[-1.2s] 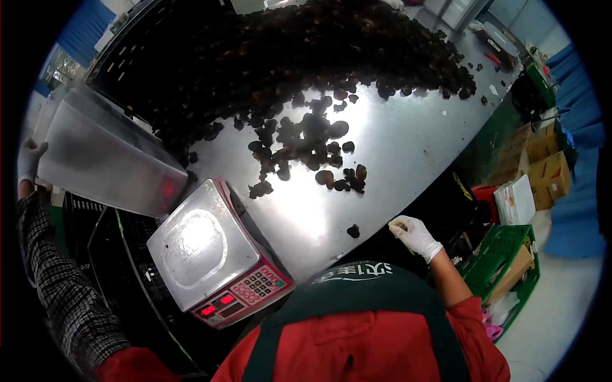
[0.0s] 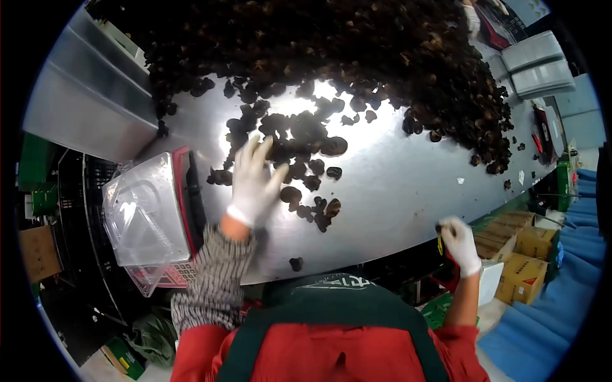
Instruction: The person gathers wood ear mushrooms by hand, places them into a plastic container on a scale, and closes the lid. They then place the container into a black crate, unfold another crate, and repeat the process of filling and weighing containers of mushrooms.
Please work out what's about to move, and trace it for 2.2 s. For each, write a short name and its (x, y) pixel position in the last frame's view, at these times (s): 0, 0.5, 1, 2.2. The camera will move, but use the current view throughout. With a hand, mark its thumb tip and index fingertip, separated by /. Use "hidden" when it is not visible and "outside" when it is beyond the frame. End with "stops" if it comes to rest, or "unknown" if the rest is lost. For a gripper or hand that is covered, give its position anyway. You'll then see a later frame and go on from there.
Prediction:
small bunch of dark wood ear mushrooms: (292, 153) (284, 162) (281, 181) (278, 197)
left hand: (282, 168)/(268, 139) (293, 224)/(282, 198) (264, 145)/(242, 124) (289, 261)/(243, 226)
right hand: (441, 228)/(441, 222) (311, 170)/(313, 140) (271, 144)/(274, 119) (273, 181)/(269, 160)

